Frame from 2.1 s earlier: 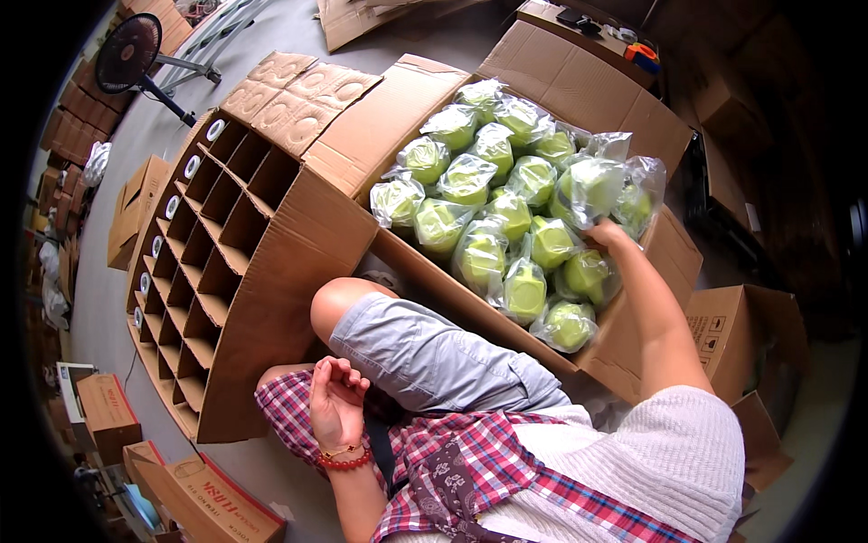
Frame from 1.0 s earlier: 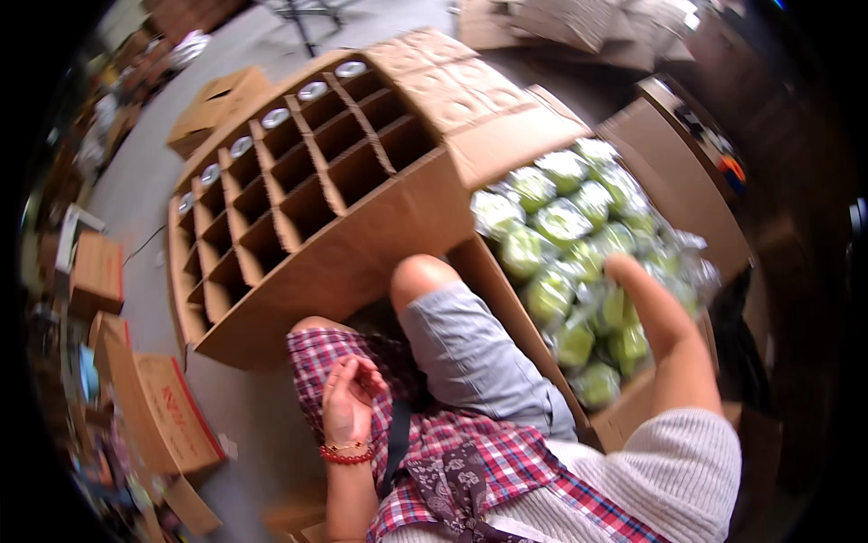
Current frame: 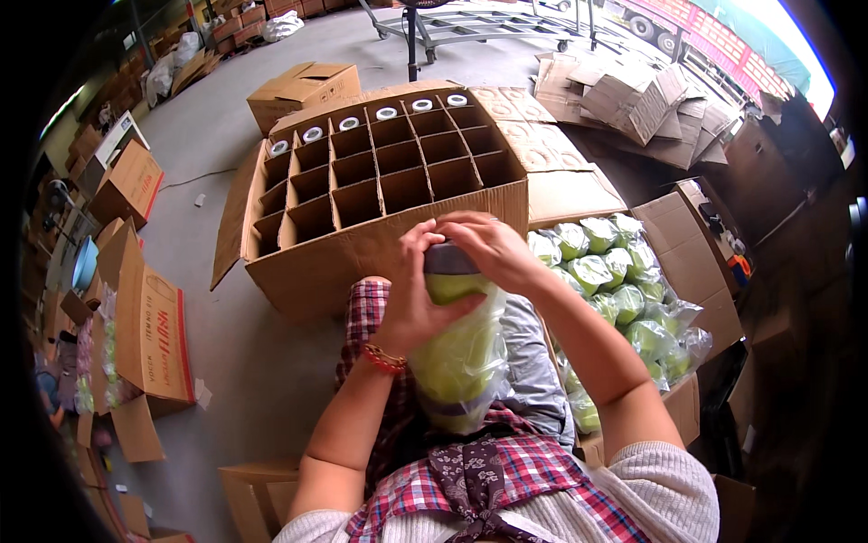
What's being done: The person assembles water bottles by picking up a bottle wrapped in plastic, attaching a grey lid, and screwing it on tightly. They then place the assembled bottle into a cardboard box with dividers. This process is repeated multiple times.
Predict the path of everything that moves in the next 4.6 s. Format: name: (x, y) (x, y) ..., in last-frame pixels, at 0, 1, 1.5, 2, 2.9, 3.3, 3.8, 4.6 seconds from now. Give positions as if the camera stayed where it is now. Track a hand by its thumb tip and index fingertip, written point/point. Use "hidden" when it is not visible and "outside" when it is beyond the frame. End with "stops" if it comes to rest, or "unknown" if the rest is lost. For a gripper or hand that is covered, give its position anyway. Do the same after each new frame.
green flask body in plastic bag: (458, 346) (458, 325) (450, 321) (459, 343) (456, 318) (472, 333) (456, 326) (456, 326)
grey screw-on flask cap: (452, 258) (446, 241) (434, 236) (425, 233) (432, 230) (458, 235) (431, 232) (345, 182)
left hand: (480, 302)/(434, 233) (449, 254)/(435, 229) (416, 246)/(423, 220) (508, 261)/(509, 217) (384, 219)/(413, 208) (463, 253)/(443, 207) (385, 205)/(387, 180) (363, 178)/(385, 172)
right hand: (463, 235)/(454, 229) (435, 189)/(399, 208) (454, 189)/(433, 208) (407, 194)/(387, 219) (480, 182)/(454, 185) (457, 189)/(424, 210) (487, 181)/(457, 185) (457, 111)/(467, 105)

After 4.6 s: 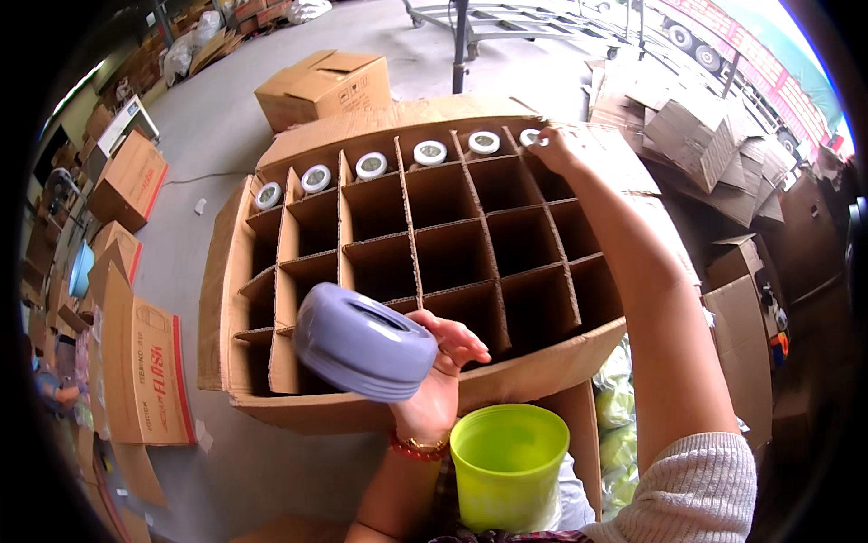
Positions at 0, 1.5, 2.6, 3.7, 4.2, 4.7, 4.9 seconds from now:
green flask body in plastic bag: (509, 472) (509, 472) (509, 472) (502, 498) (499, 500) (504, 500) (495, 499)
grey screw-on flask cap: (364, 342) (361, 296) (435, 345) (509, 459) (496, 471) (513, 463) (498, 462)
silver glass flask liner: (533, 138) (512, 365) (507, 448) hidden hidden hidden hidden
left hand: (395, 339)/(435, 321) (412, 283)/(496, 258) (403, 365)/(405, 336) (454, 459)/(485, 427) (460, 473)/(484, 424) (500, 474)/(498, 439) (462, 466)/(478, 440)
right hand: (526, 148)/(538, 139) (542, 439)/(516, 464) (538, 342)/(495, 320) (565, 459)/(527, 434) (482, 492)/(495, 444) (548, 470)/(527, 438) (501, 479)/(502, 442)

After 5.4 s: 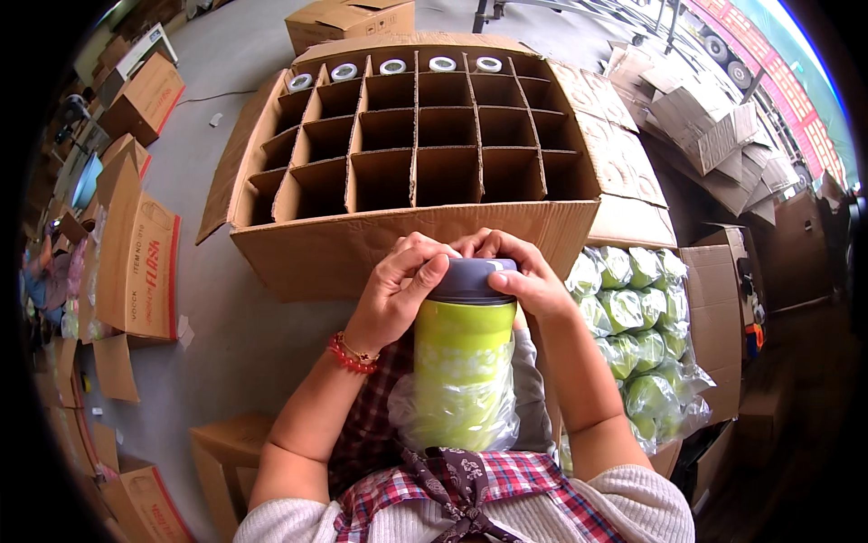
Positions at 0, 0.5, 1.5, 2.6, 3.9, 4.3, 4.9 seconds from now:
green flask body in plastic bag: (464, 373) (475, 363) (455, 352) (461, 354) (465, 386) (454, 377) (447, 388)
grey screw-on flask cap: (468, 278) (492, 282) (457, 270) (470, 273) (516, 256) (505, 247) (496, 260)
left hand: (441, 266)/(453, 263) (489, 270)/(482, 259) (437, 262)/(447, 260) (463, 262)/(475, 255) (537, 255)/(528, 227) (514, 249)/(504, 229) (538, 252)/(512, 226)
right hand: (485, 275)/(472, 259) (521, 274)/(491, 268) (471, 279)/(467, 258) (487, 284)/(471, 253) (519, 206)/(464, 207) (506, 186)/(464, 206) (526, 210)/(450, 195)

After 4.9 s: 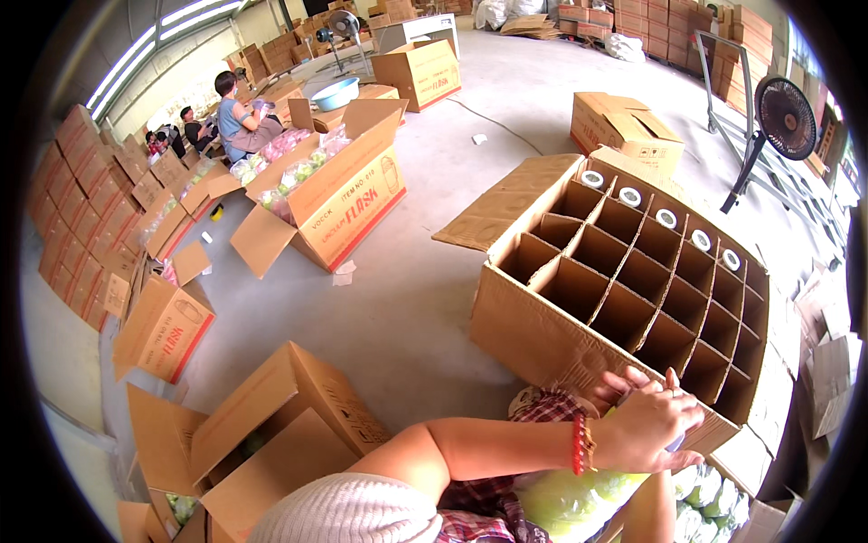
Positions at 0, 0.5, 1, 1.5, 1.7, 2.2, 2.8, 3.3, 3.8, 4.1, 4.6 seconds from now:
green flask body in plastic bag: (576, 500) (590, 484) (594, 474) (593, 471) (589, 491) (593, 473) (596, 470) (593, 471) (592, 474) (597, 483) outside
grey screw-on flask cap: (665, 434) (659, 421) (655, 425) (650, 423) (665, 432) (649, 426) (649, 423) (647, 426) (647, 428) (649, 433) outside
left hand: (695, 446)/(691, 418) (673, 438)/(673, 414) (644, 395)/(650, 404) (636, 394)/(639, 401) (675, 438)/(677, 423) (635, 401)/(642, 406) (632, 394)/(640, 404) (635, 398)/(640, 405) (652, 432)/(649, 422) (640, 438)/(649, 428) (628, 518)/(596, 523)
right hand: (703, 410)/(670, 370) (688, 377)/(650, 374) (698, 396)/(658, 396) (695, 416)/(662, 412) (692, 375)/(648, 379) (691, 408)/(660, 408) (697, 422)/(667, 414) (693, 416)/(652, 411) (671, 397)/(639, 391) (664, 424)/(654, 409) outside/(660, 529)

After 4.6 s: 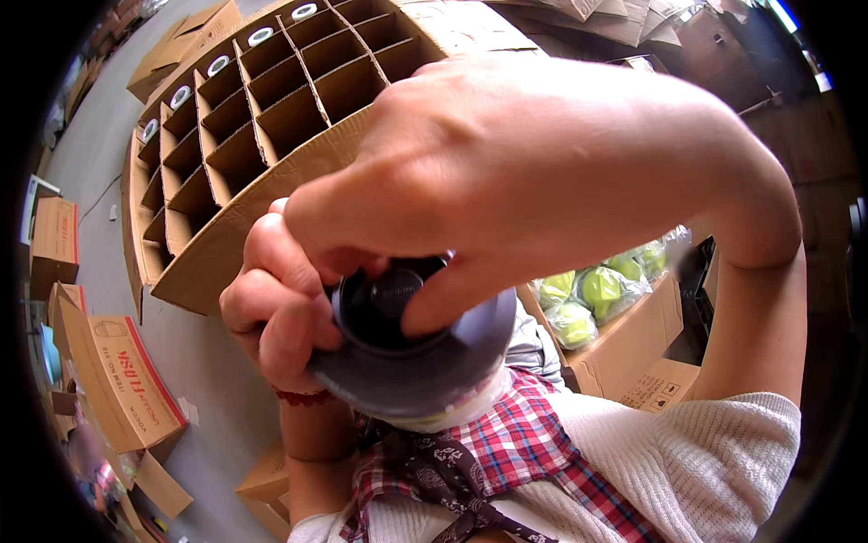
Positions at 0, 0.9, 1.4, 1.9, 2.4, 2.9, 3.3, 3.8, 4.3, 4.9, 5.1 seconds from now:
green flask body in plastic bag: (448, 410) (361, 318) (356, 316) (641, 257) (566, 238) (581, 239) (581, 239) hidden hidden hidden hidden
grey screw-on flask cap: (414, 339) (286, 249) (247, 245) (565, 232) hidden hidden hidden hidden hidden hidden hidden
green flask body in plastic bag: hidden (556, 278) (556, 278) (556, 278) (556, 278) (556, 278) (537, 286) (592, 238) (388, 329) (366, 307) (376, 298)
grey screw-on flask cap: hidden hidden hidden hidden hidden hidden hidden (453, 193) (336, 216) (304, 219) (324, 203)
left hand: (296, 308)/(323, 335) (236, 260)/(238, 256) (215, 241)/(220, 237) (550, 190)/(528, 177) (446, 203)/(447, 195) (362, 236)/(370, 231) (287, 299)/(297, 294) (320, 273)/(323, 242) (316, 200)/(305, 197) (262, 230)/(285, 187) (305, 227)/(291, 173)
right hand: (424, 272)/(399, 237) (259, 222)/(273, 207) (440, 323)/(425, 291) (654, 299)/(658, 283) (582, 262)/(580, 243) (560, 253)/(558, 254) (528, 262)/(529, 255) (626, 205)/(610, 185) (405, 174)/(383, 154) (321, 191)/(310, 206) (337, 138)/(326, 181)

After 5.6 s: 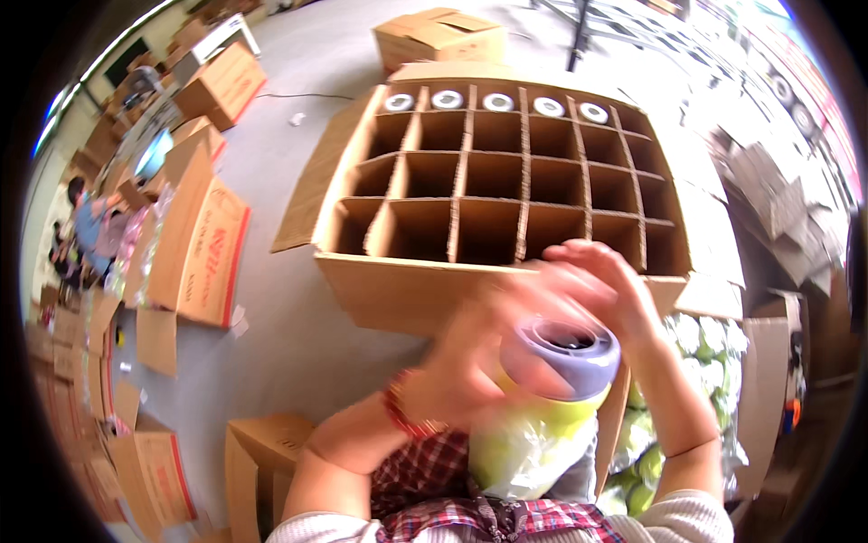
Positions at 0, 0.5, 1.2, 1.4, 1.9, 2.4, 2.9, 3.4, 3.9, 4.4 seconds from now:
green flask body in plastic bag: (532, 437) (523, 414) stops
grey screw-on flask cap: (563, 353) (577, 358) (578, 312) (501, 194) (455, 203) (461, 207) (497, 192) (482, 220) (494, 240) (575, 306)
silver glass flask liner: (593, 113) (593, 113) (593, 113) (593, 113) (591, 113) (613, 90) (591, 223) (586, 252) (566, 330) (568, 358)
left hand: (565, 411)/(604, 323) (650, 532)/(713, 453) (590, 364)/(597, 257) (474, 176)/(472, 150) (471, 220)/(525, 214) (493, 218)/(531, 197) (533, 196)/(577, 188) (539, 242)/(560, 235) (476, 260)/(497, 239) (524, 288)/(551, 273)
right hand: (590, 251)/(552, 254) (479, 264)/(444, 292) (584, 234)/(534, 234) (565, 189)/(547, 192) (579, 125)/(598, 120) (612, 81)/(618, 73) (619, 301)/(608, 290) (629, 181)/(619, 153) (582, 311)/(560, 287) (629, 305)/(595, 280)

